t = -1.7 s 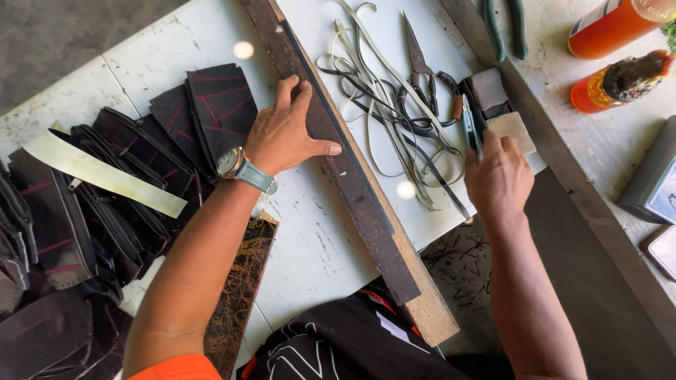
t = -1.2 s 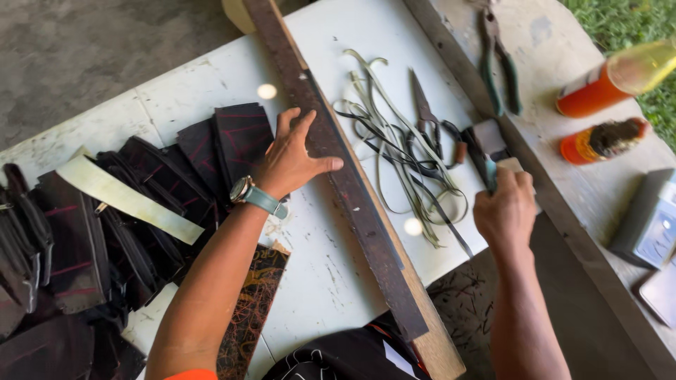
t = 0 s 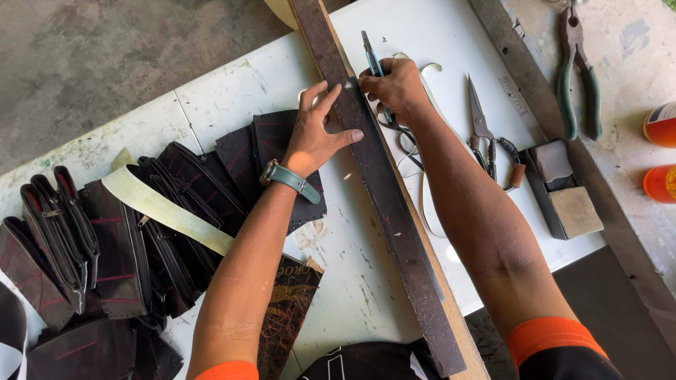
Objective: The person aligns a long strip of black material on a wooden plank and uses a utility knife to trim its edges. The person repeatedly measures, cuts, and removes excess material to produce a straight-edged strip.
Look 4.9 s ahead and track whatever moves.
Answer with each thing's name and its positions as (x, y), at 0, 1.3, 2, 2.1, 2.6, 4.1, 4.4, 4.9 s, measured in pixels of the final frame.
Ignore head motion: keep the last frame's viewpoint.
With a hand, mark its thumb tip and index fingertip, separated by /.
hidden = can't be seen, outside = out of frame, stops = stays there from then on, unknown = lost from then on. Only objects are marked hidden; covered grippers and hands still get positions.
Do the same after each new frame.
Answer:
light blue utility knife: (374, 63) (460, 213) (374, 104) (371, 101) (368, 100) (370, 97) (368, 97) (370, 116)
left hand: (363, 138)/(338, 86) (366, 140)/(351, 92) (363, 150)/(344, 87) stops
right hand: (361, 82)/(364, 84) (441, 222)/(451, 209) (375, 100)/(387, 111) (370, 98)/(386, 108) (363, 99)/(380, 108) (364, 96)/(381, 104) (364, 98)/(382, 105) (365, 120)/(385, 130)

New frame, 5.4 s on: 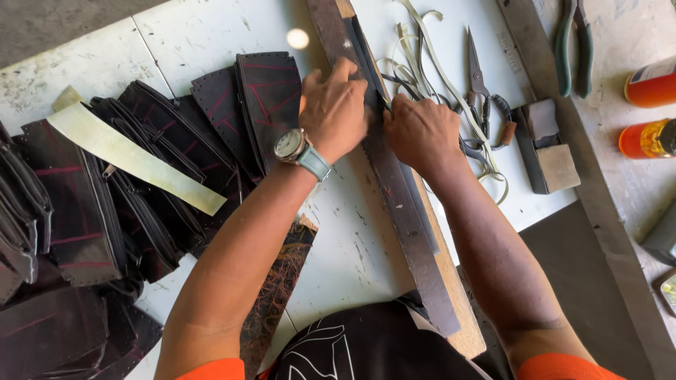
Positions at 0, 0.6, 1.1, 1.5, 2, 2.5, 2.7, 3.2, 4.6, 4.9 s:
light blue utility knife: (391, 110) (392, 116) (388, 112) (387, 113) (388, 114) (385, 112) (383, 108) (382, 111) (406, 170) (411, 189)
left hand: (370, 119)/(358, 90) (376, 151)/(354, 72) (375, 156)/(351, 69) (375, 158)/(350, 68) (376, 159)/(351, 71) (372, 159)/(349, 75) (376, 162)/(358, 87) (375, 168)/(359, 103) (388, 184)/(379, 148) (382, 187)/(380, 160)
right hand: (385, 113)/(402, 118) (385, 119)/(403, 124) (384, 119)/(401, 122) (384, 119)/(401, 125) (384, 119)/(401, 123) (381, 118)/(398, 120) (379, 115)/(395, 116) (378, 119)/(395, 120) (401, 176)/(418, 180) (408, 195)/(424, 198)

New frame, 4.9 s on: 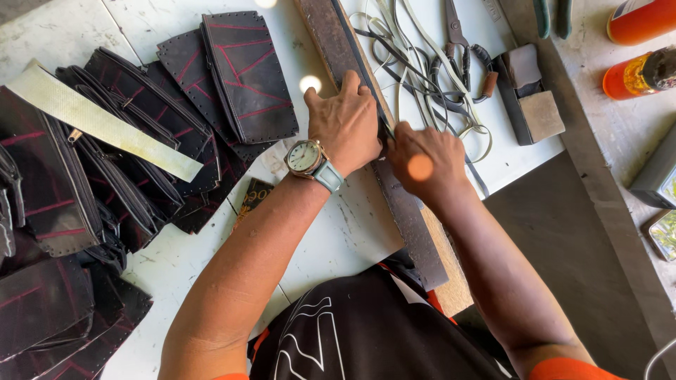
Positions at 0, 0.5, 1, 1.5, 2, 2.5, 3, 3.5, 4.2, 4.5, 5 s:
light blue utility knife: (393, 137) (403, 162) (437, 236) (415, 141) (402, 136) (405, 155) (438, 227) (446, 181) (506, 156) (531, 154) (530, 161)
thin black and cream offcut: hidden hidden hidden hidden hidden hidden hidden hidden (380, 4) (380, 4) (398, 25)
left hand: (364, 138)/(360, 110) (375, 159)/(367, 112) (380, 161)/(370, 118) (383, 172)/(376, 92) (384, 171)/(379, 84) (383, 168)/(375, 85) (388, 169)/(377, 85) (391, 170)/(373, 66) (392, 169)/(369, 78) (388, 127)/(373, 83) (375, 19)/(376, 24)
right hand: (390, 144)/(407, 146) (399, 165)/(418, 171) (434, 236)/(453, 245) (409, 144)/(427, 152) (394, 139)/(414, 146) (401, 156)/(417, 162) (433, 229)/(452, 239) (416, 202)/(438, 191) (488, 161)/(500, 158) (514, 156)/(523, 151) (497, 157)/(524, 150)

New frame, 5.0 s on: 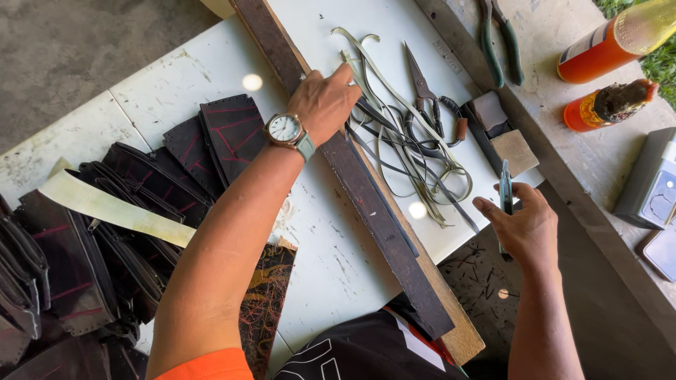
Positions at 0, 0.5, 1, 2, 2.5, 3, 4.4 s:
light blue utility knife: (506, 203) (416, 179) (354, 153) (379, 213) (387, 225) (399, 244) (466, 207)
thin black and cream offcut: (359, 102) (363, 116) (363, 116) (363, 116) (363, 116) (363, 116) hidden
left hand: (344, 96)/(346, 99) (349, 177)/(335, 128) (347, 182)/(328, 125) (348, 185)/(328, 126) (354, 197)/(322, 123) (357, 200)/(322, 124) (427, 70)/(435, 68)
right hand: (473, 202)/(500, 193) (412, 178)/(421, 183) (354, 157)/(374, 161) (384, 216)/(400, 217) (389, 226)/(412, 238) (401, 248)/(420, 255) (451, 212)/(459, 198)

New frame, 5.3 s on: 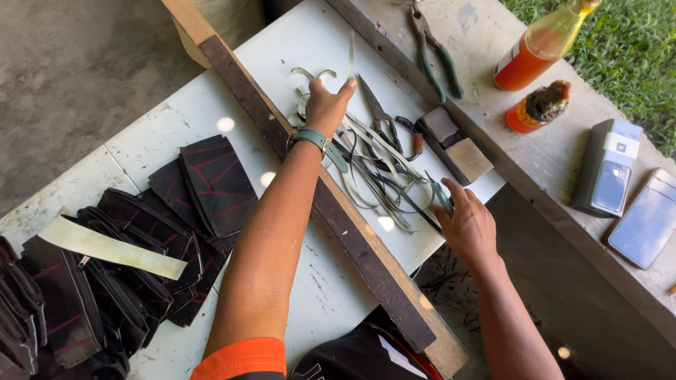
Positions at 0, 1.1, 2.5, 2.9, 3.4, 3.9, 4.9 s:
light blue utility knife: (441, 197) (423, 204) stops
long dark metal ruler: (315, 195) (301, 180) (366, 130) (372, 133) (373, 134) (281, 182) (285, 196)
thin black and cream offcut: (350, 84) (328, 113) stops
left hand: (353, 83)/(321, 84) (261, 180)/(256, 164) (273, 233)/(270, 219) (289, 215)/(279, 197) (245, 147)/(238, 136) (239, 148)/(219, 127) (265, 154)/(241, 130)
right hand: (433, 208)/(447, 183) (364, 319)/(364, 269) (420, 258)/(419, 214) (414, 263)/(416, 219) (421, 253)/(422, 213) (357, 333)/(351, 284) (345, 336)/(354, 280)

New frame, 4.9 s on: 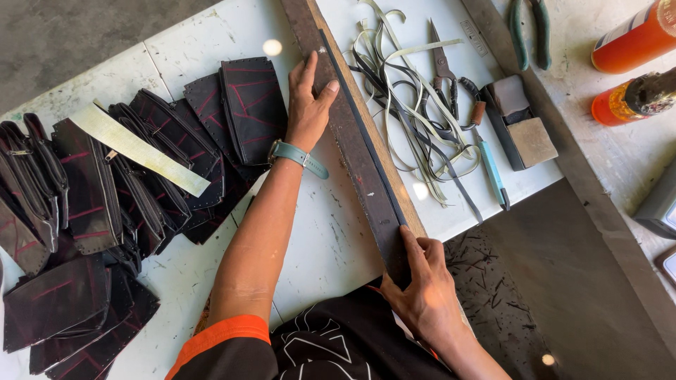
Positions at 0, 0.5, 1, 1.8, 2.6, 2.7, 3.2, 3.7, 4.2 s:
light blue utility knife: (492, 171) (492, 171) (492, 171) (492, 171) (499, 170) (503, 178) (478, 172) (395, 102) (351, 48)
long dark metal ruler: (344, 132) (346, 131) (350, 128) (352, 133) (360, 142) stops
left hand: (334, 84)/(314, 52) (338, 84)/(314, 54) (338, 85)/(314, 52) (344, 111)/(322, 59) (343, 106)/(329, 64) (342, 106)/(329, 64) (344, 114)/(320, 46) stops
right hand: (384, 277)/(406, 226) (389, 278)/(407, 227) (392, 276)/(413, 230) (389, 273)/(409, 233) (500, 192)/(514, 171) (510, 199)/(520, 177) (482, 161)/(470, 163) (393, 83)/(385, 102) (345, 48)/(363, 54)

